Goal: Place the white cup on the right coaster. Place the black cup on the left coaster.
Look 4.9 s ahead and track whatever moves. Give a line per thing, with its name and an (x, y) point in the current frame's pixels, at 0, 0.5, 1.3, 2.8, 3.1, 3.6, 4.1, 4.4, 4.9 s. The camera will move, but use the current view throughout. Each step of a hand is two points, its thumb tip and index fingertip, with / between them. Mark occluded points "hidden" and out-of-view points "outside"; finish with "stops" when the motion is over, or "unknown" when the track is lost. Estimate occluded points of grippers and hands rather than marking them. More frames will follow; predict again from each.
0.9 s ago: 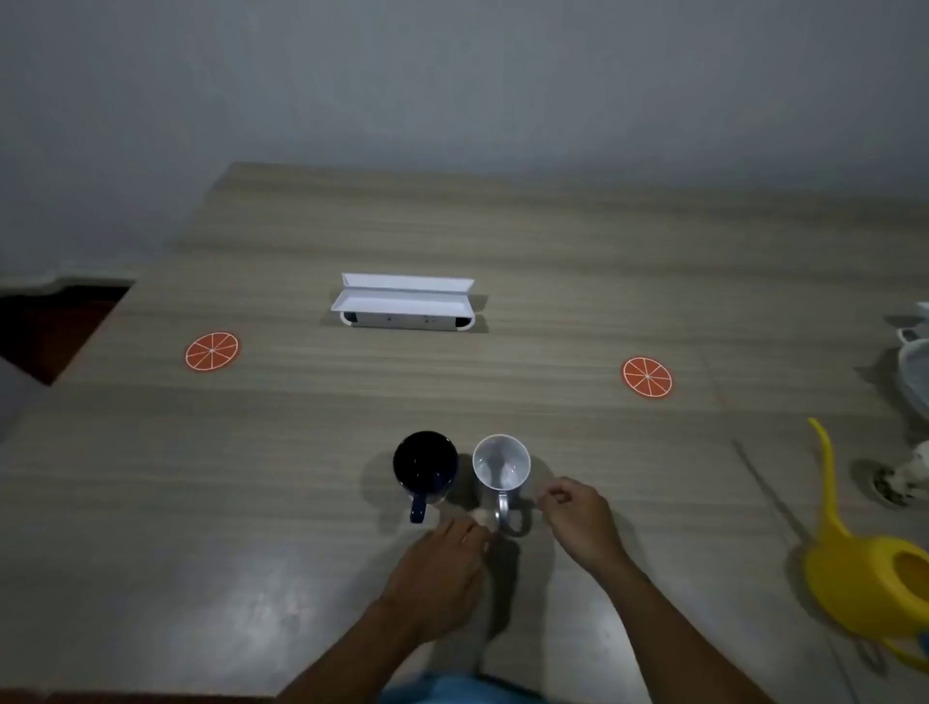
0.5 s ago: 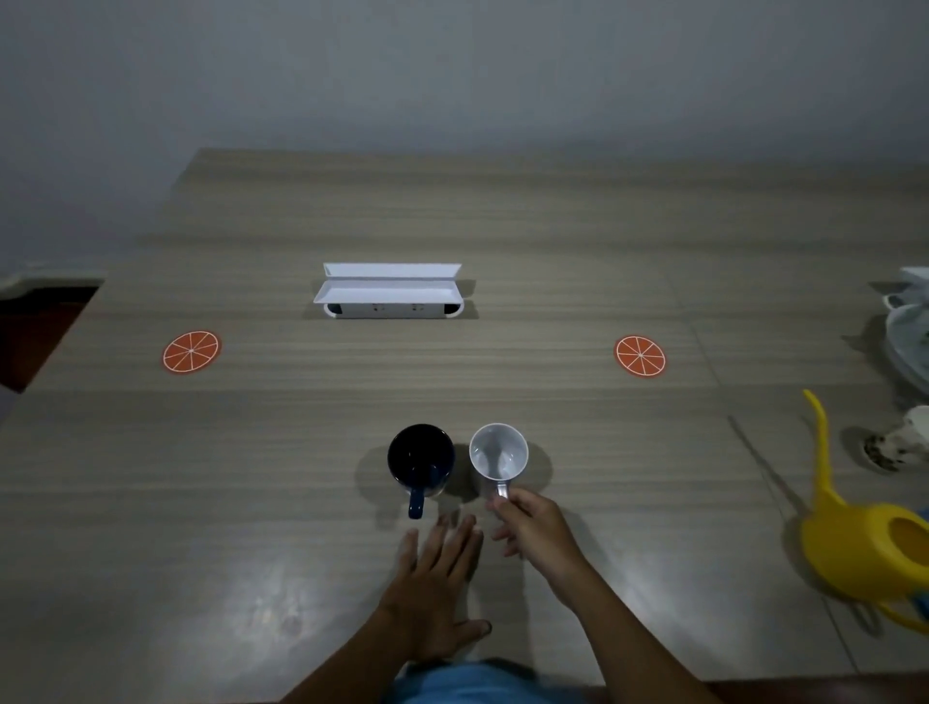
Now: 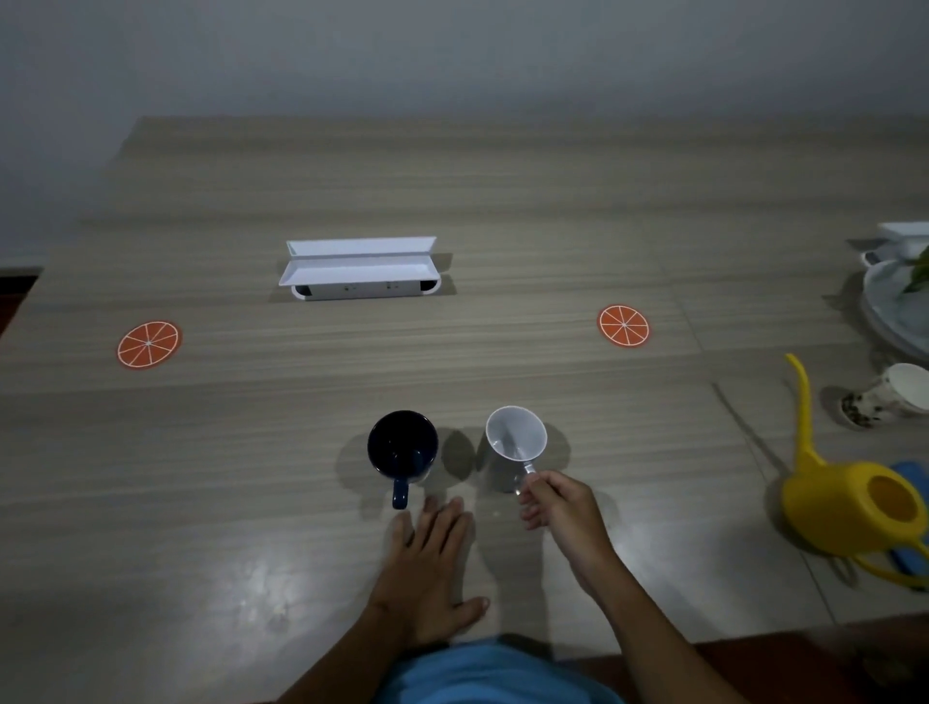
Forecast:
white cup: (515, 438) (605, 377) (625, 326) (646, 309) (646, 310) (645, 310) (646, 313) (639, 308) (639, 308)
left hand: (488, 599)/(467, 512) (566, 464)/(527, 402) (562, 395)/(521, 358) (563, 394)/(522, 357) (562, 392)/(522, 355) (562, 393)/(522, 355) (562, 394)/(522, 356) (563, 391)/(522, 356) (507, 505)/(497, 460)
right hand: (530, 480)/(519, 496) (611, 414)/(597, 423) (627, 352)/(614, 361) (650, 328)/(637, 328) (649, 328)/(637, 328) (648, 326)/(636, 326) (644, 332)/(644, 330) (627, 398)/(631, 384) (566, 500)/(569, 478)

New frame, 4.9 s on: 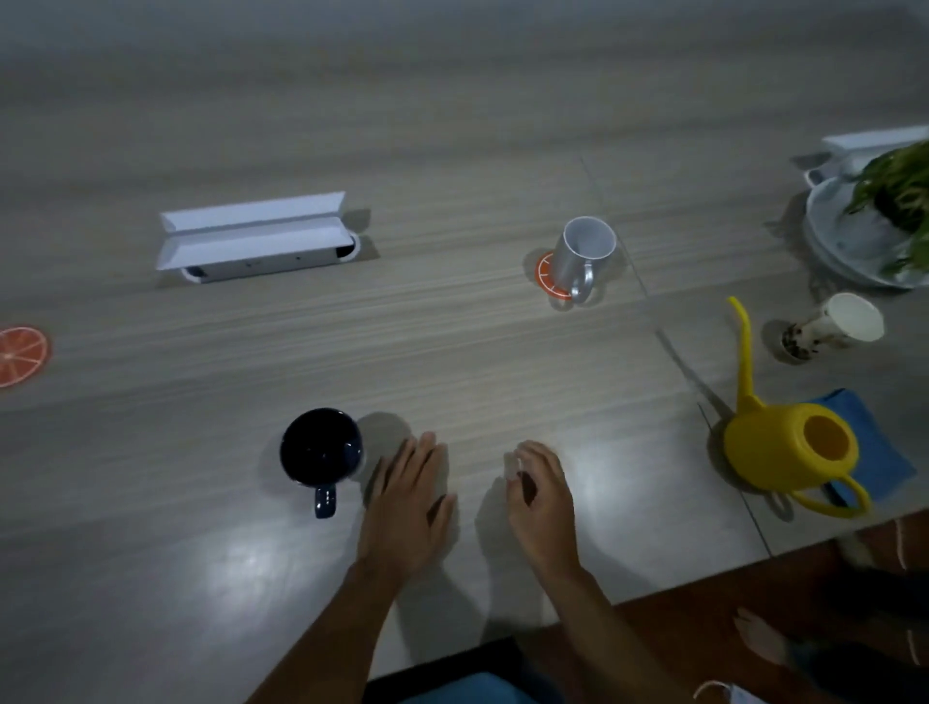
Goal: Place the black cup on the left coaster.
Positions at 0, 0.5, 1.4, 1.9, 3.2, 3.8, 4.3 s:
black cup: (322, 449) (322, 449) (263, 445) (23, 421) outside stops
left hand: (451, 490)/(438, 443) (338, 555)/(328, 516) (252, 493)/(255, 514) (2, 461)/(15, 469) outside outside outside
right hand: (512, 477)/(515, 452) (415, 529)/(445, 463) (340, 513)/(367, 456) (124, 487)/(161, 417) (128, 468)/(158, 410) stops

